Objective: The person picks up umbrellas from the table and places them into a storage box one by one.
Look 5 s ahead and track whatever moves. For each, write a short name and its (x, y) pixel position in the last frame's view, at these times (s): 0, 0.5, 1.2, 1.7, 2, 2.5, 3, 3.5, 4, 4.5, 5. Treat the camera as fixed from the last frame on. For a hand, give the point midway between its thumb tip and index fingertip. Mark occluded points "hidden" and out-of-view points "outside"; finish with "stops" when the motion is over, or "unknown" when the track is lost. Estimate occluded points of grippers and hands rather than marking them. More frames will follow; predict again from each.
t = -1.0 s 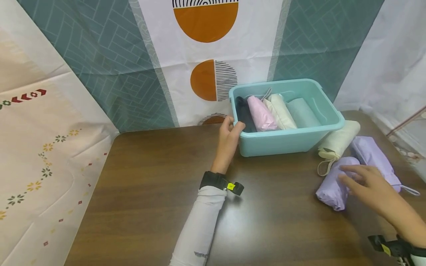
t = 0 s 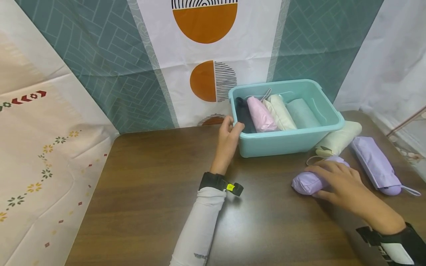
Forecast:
folded lavender umbrella: (319, 176) (311, 177) (312, 181) (290, 175) (282, 169) (285, 171) (302, 177) (304, 179) (313, 187) (314, 178) (308, 167)
right hand: (309, 182) (300, 179) (318, 179) (296, 169) (298, 157) (286, 165) (305, 168) (301, 162) (300, 168) (304, 161) (305, 157)

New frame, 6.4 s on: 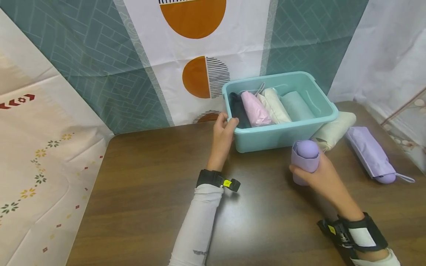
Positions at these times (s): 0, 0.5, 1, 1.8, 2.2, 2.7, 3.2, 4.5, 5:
folded lavender umbrella: (305, 163) (304, 167) (298, 164) (314, 160) (327, 151) (333, 135) (325, 120) (309, 84) (301, 92)
right hand: (296, 157) (296, 157) (288, 159) (305, 152) (315, 143) (321, 129) (313, 115) (296, 77) (287, 90)

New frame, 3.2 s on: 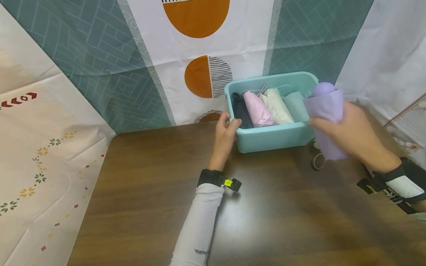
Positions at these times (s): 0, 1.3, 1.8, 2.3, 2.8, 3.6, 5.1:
folded lavender umbrella: (328, 121) (313, 84) (304, 92) (301, 95) (299, 98) (295, 105) (295, 105)
right hand: (316, 116) (300, 77) (290, 90) (291, 98) (292, 99) (291, 100) (316, 89)

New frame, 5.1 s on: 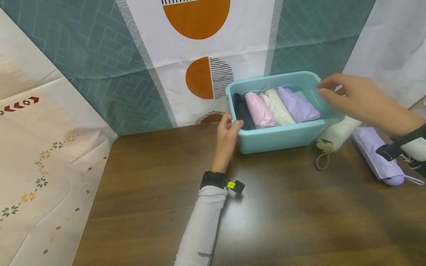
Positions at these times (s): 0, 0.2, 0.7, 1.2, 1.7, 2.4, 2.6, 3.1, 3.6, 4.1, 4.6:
folded lavender umbrella: (377, 155) (377, 155) (377, 155) (377, 155) (377, 155) (377, 155) (377, 155) (374, 155) (375, 155) (371, 155) (350, 163)
right hand: (319, 89) (327, 95) (343, 107) (358, 118) (364, 130) (367, 149) (370, 150) (375, 161) (377, 162) (372, 162) (346, 168)

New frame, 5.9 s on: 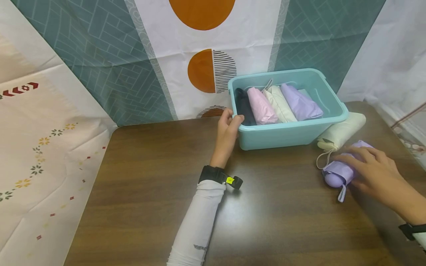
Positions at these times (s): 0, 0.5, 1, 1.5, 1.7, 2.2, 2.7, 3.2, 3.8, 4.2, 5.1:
folded lavender umbrella: (349, 164) (337, 175) (327, 177) (327, 178) (326, 179) (326, 182) (325, 182) (322, 183) (322, 178) (322, 173) (326, 175)
right hand: (341, 171) (333, 176) (321, 178) (318, 177) (317, 177) (315, 173) (311, 172) (309, 172) (312, 166) (317, 163) (323, 168)

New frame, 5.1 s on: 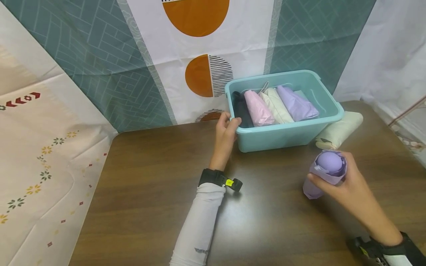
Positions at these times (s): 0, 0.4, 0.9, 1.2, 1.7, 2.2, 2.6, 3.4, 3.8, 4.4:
folded lavender umbrella: (324, 174) (323, 174) (322, 174) (322, 174) (317, 171) (322, 172) (329, 166) (332, 159) (339, 149) (342, 105)
right hand: (321, 168) (318, 168) (317, 166) (316, 167) (311, 167) (316, 167) (323, 162) (325, 154) (332, 143) (336, 102)

